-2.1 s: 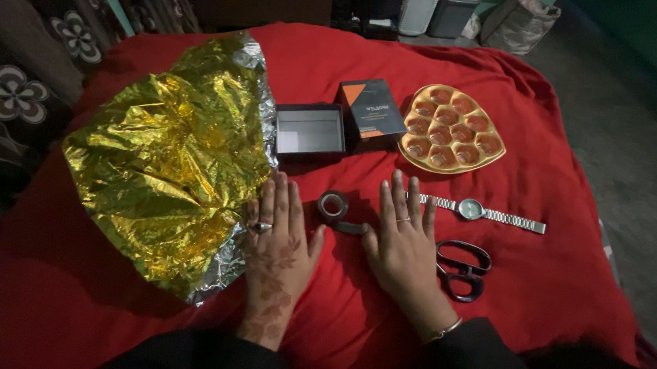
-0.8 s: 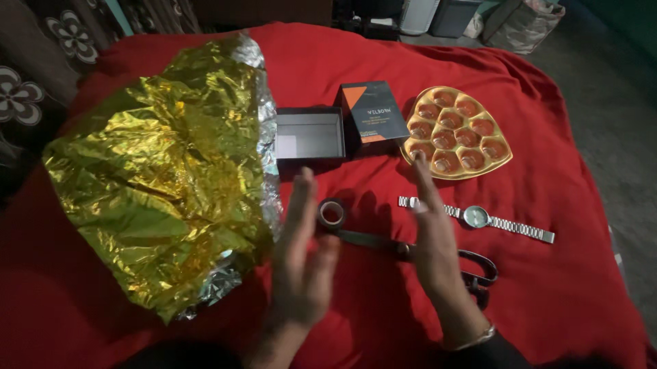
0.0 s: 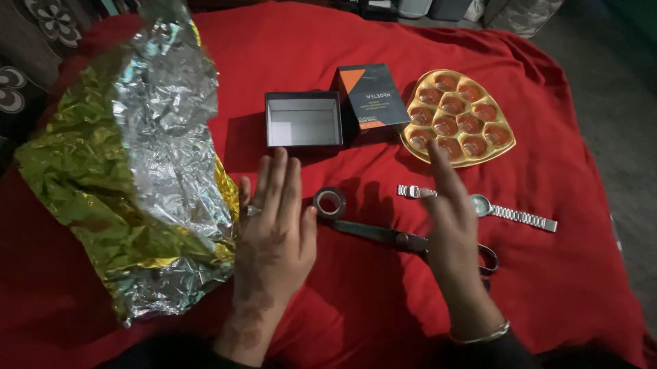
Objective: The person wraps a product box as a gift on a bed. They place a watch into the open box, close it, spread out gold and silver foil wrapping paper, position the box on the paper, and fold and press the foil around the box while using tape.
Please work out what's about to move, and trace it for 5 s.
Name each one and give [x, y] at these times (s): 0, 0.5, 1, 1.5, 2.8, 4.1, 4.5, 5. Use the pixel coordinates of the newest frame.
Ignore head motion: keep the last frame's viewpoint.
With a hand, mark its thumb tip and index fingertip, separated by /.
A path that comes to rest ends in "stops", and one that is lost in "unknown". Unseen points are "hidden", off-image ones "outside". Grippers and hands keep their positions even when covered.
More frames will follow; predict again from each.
black box base with white interior: [304, 122] [304, 122] [304, 122] [304, 122] [304, 122] [304, 122] [317, 136] [375, 227]
black and orange box lid: [371, 100] [371, 100] [371, 100] [382, 96] [430, 188] [380, 76] [386, 83] [386, 83]
left hand: [311, 206]/[292, 159] [333, 222]/[294, 165] [322, 209]/[281, 158] [325, 207]/[316, 166] [398, 243]/[349, 166] [312, 200]/[262, 156] [315, 204]/[259, 154] [383, 255]/[342, 193]
right hand: [424, 199]/[432, 144] [385, 209]/[389, 174] [368, 208]/[367, 178] [380, 140]/[390, 115] [482, 179]/[429, 201] [367, 103]/[392, 78] [347, 169]/[351, 155] [391, 269]/[399, 215]

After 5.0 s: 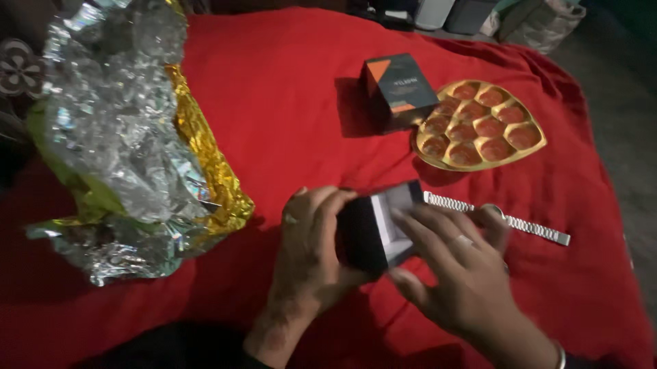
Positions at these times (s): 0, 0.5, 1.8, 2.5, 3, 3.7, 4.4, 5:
black box base with white interior: [382, 225] [388, 223] [330, 184] [307, 170] [325, 177] [349, 171] stops
dark tape roll: [347, 199] [347, 199] hidden hidden [446, 188] [547, 174] stops
left hand: [387, 257]/[350, 190] [388, 256]/[350, 191] [349, 232]/[275, 173] [327, 219]/[244, 174] [339, 218]/[271, 165] [355, 238]/[354, 187] [347, 235]/[354, 190] [357, 233]/[356, 190]
right hand: [394, 271]/[405, 217] [407, 274]/[410, 245] [424, 232]/[437, 207] [323, 232]/[330, 183] [439, 204]/[447, 170] [538, 192]/[576, 172] [501, 237]/[506, 206] [496, 243]/[497, 210]

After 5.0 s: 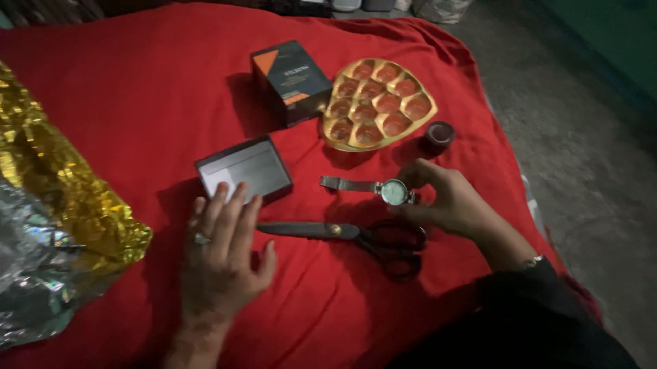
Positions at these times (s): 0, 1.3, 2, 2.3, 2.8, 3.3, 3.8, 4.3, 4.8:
silver wristwatch: [394, 192] [310, 252] [311, 238] [291, 217] [286, 217] [289, 216] [292, 216] [290, 224] [285, 230]
left hand: [267, 237]/[253, 196] [292, 251]/[295, 224] [264, 231]/[268, 213] [258, 224]/[267, 217] [256, 218]/[281, 214] [283, 241]/[282, 227] [266, 232]/[280, 217] [282, 241]/[277, 215] [265, 223]/[281, 222]
right hand: [401, 213]/[397, 182] [341, 257]/[335, 235] [348, 233]/[339, 223] [340, 214]/[325, 203] [334, 211]/[318, 200] [335, 214]/[319, 203] [330, 223]/[319, 204] [324, 234]/[316, 214] [322, 233]/[310, 213]

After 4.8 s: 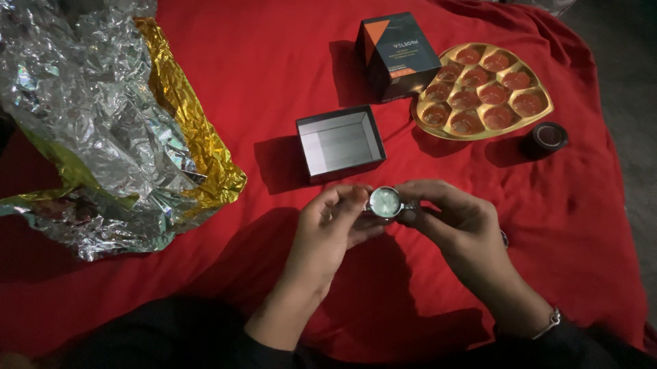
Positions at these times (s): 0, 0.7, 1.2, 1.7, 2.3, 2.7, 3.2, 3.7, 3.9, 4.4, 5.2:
silver wristwatch: [385, 202] [385, 209] [396, 201] [405, 208] [409, 209] [404, 208] [398, 204] [391, 210] [391, 209] [386, 197] [342, 132]
left hand: [359, 191]/[370, 194] [349, 195]/[366, 191] [361, 202]/[361, 188] [377, 216]/[384, 210] [386, 221]/[393, 224] [379, 216]/[389, 216] [373, 210]/[383, 206] [372, 210]/[384, 205] [372, 210]/[385, 206] [365, 200]/[376, 191] [325, 178]/[285, 101]
right hand: [412, 214]/[403, 192] [418, 208]/[415, 185] [425, 201]/[415, 184] [435, 197]/[425, 177] [435, 200]/[424, 179] [435, 199]/[422, 179] [432, 197]/[421, 177] [418, 204]/[413, 181] [418, 203]/[412, 180] [410, 184]/[404, 168] [381, 117]/[383, 101]

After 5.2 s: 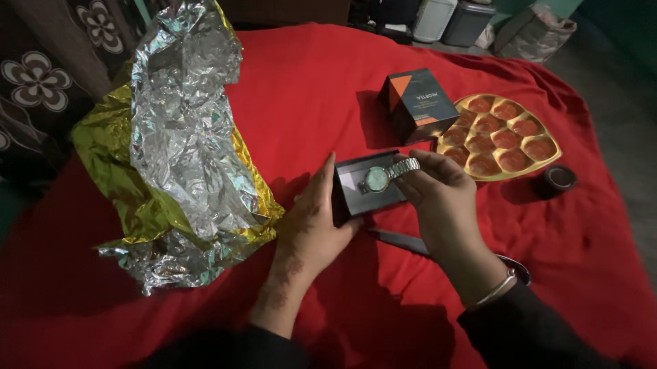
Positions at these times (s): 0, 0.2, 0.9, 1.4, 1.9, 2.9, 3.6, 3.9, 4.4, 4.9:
black box base with white interior: [370, 187] [373, 191] [373, 193] [370, 195] [370, 196] [377, 198] [377, 193] [382, 195] [400, 188] [439, 201]
silver wristwatch: [377, 179] [371, 183] [361, 195] [359, 201] [365, 204] [378, 210] [375, 206] [385, 206] [405, 201] hidden
left hand: [360, 221]/[328, 152] [368, 229]/[339, 158] [366, 231]/[344, 166] [370, 232]/[341, 166] [374, 236]/[341, 166] [376, 236]/[346, 171] [377, 234]/[341, 175] [394, 243]/[342, 181] [384, 206]/[372, 180] [416, 148]/[428, 127]
right hand: [413, 168]/[413, 153] [404, 171]/[405, 158] [392, 187]/[393, 168] [392, 193]/[388, 169] [396, 191]/[389, 180] [402, 195]/[392, 180] [441, 191]/[442, 180] [453, 226]/[449, 201] [468, 222]/[463, 204] [510, 201]/[508, 183]

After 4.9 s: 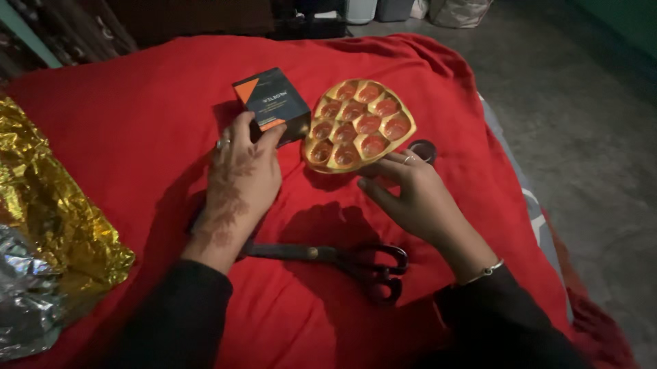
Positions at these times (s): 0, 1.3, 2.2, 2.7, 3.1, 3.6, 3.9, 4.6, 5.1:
black box base with white interior: [200, 217] [200, 217] [200, 217] [294, 216] [287, 220] hidden hidden hidden hidden
black and orange box lid: [271, 105] [252, 99] [220, 211] [228, 208] [224, 210] [246, 206] [249, 210] [276, 211] [282, 212]
left hand: [273, 149]/[281, 125] [282, 122]/[224, 97] [250, 258]/[158, 212] [260, 258]/[168, 216] [260, 263]/[160, 223] [260, 258]/[171, 214] [272, 265]/[186, 207] [231, 245]/[243, 229] [246, 238]/[227, 218]
right hand: [363, 185]/[360, 167] [360, 176]/[364, 173] [305, 253]/[316, 184] [285, 256]/[298, 170] [278, 260]/[284, 169] [295, 249]/[292, 159] [291, 252]/[299, 168] [277, 254]/[286, 183] [276, 263]/[285, 179]

